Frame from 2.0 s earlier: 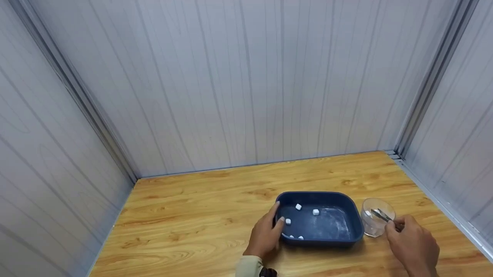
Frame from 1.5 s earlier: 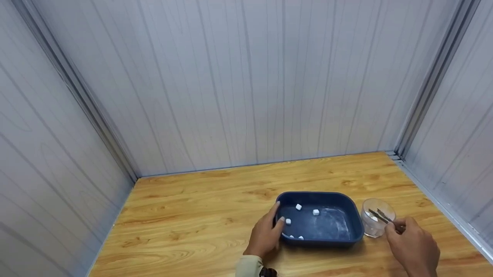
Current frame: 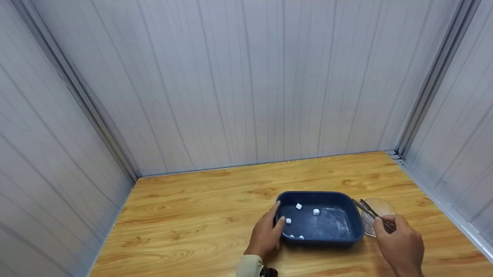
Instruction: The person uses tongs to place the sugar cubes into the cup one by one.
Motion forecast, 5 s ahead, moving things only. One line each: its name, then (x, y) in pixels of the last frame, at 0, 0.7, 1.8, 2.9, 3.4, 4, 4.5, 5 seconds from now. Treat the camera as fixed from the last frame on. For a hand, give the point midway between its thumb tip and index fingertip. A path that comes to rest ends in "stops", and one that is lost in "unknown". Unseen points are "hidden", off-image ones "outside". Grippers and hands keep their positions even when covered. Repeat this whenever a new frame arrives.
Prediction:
metal tongs: (371, 212) (351, 214) (334, 215) (329, 215) (327, 216) stops
right hand: (377, 218) (358, 219) (339, 219) (334, 218) (332, 219) stops

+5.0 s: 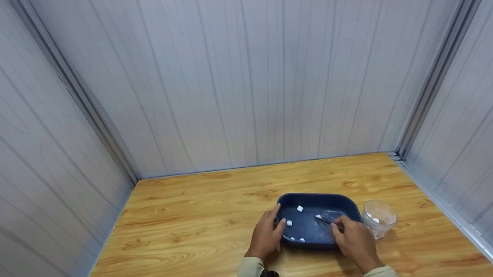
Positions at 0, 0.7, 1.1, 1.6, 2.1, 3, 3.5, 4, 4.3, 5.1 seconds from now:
metal tongs: (328, 222) (329, 220) (330, 218) (333, 218) (338, 218) (347, 219) (351, 219) (356, 217) (360, 217) (372, 215)
white sugar cube: (318, 216) (319, 215) (320, 212) (322, 211) (327, 211) (336, 210) (338, 210) (344, 208) (348, 208) (359, 203)
right hand: (332, 223) (333, 222) (334, 221) (337, 221) (341, 221) (351, 223) (355, 223) (361, 222) (365, 222) (377, 220)

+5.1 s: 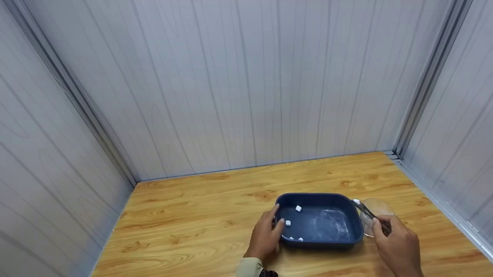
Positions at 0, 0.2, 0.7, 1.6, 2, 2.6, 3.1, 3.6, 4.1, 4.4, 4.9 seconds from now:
metal tongs: (369, 214) (373, 214) (385, 218) (388, 220) (388, 221) (386, 220) (383, 216) (379, 213) (368, 213) (353, 215) (344, 217)
white sugar cube: (356, 202) (361, 202) (373, 205) (376, 209) (375, 211) hidden hidden hidden hidden hidden hidden
right hand: (374, 218) (378, 219) (391, 223) (394, 225) (393, 226) (392, 226) (391, 223) (386, 219) (373, 220) (361, 221) (351, 223)

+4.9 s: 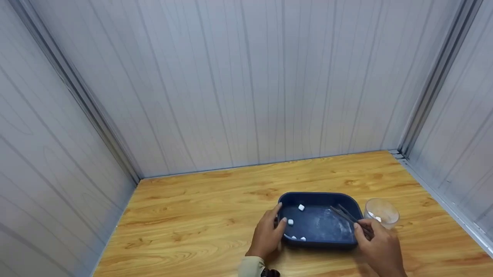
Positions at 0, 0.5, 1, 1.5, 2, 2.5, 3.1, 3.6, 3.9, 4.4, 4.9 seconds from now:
metal tongs: (348, 217) (341, 219) (329, 217) (325, 219) (316, 219) (309, 221) (305, 224) stops
right hand: (355, 223) (347, 226) (334, 222) (330, 223) (322, 224) (313, 225) (308, 226) stops

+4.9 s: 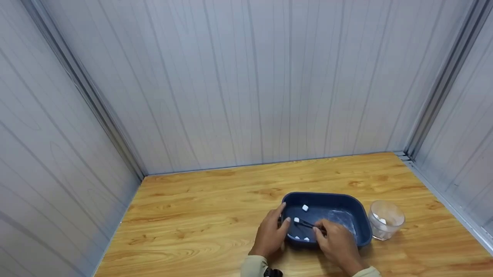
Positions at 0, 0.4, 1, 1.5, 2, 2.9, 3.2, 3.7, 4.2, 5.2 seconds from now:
metal tongs: (310, 225) (311, 224) (314, 223) (318, 223) (323, 224) (339, 222) (348, 221) (368, 217) (388, 219) (393, 222)
white sugar cube: (297, 220) (299, 218) (300, 217) (305, 216) (309, 217) (325, 213) (333, 210) (352, 203) (372, 203) hidden
right hand: (312, 226) (313, 225) (317, 225) (321, 226) (327, 228) (344, 227) (353, 226) (374, 222) (395, 225) (400, 228)

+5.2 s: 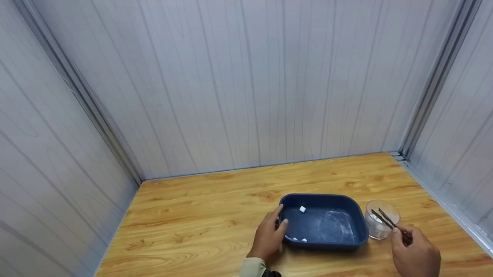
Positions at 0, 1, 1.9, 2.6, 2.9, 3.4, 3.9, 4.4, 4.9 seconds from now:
metal tongs: (388, 221) (356, 217) (321, 216) (317, 217) (317, 217) (316, 217) (316, 217) (319, 216) (321, 216)
right hand: (395, 227) (363, 224) (326, 221) (319, 219) (318, 219) (317, 220) (318, 220) (322, 220) (325, 220)

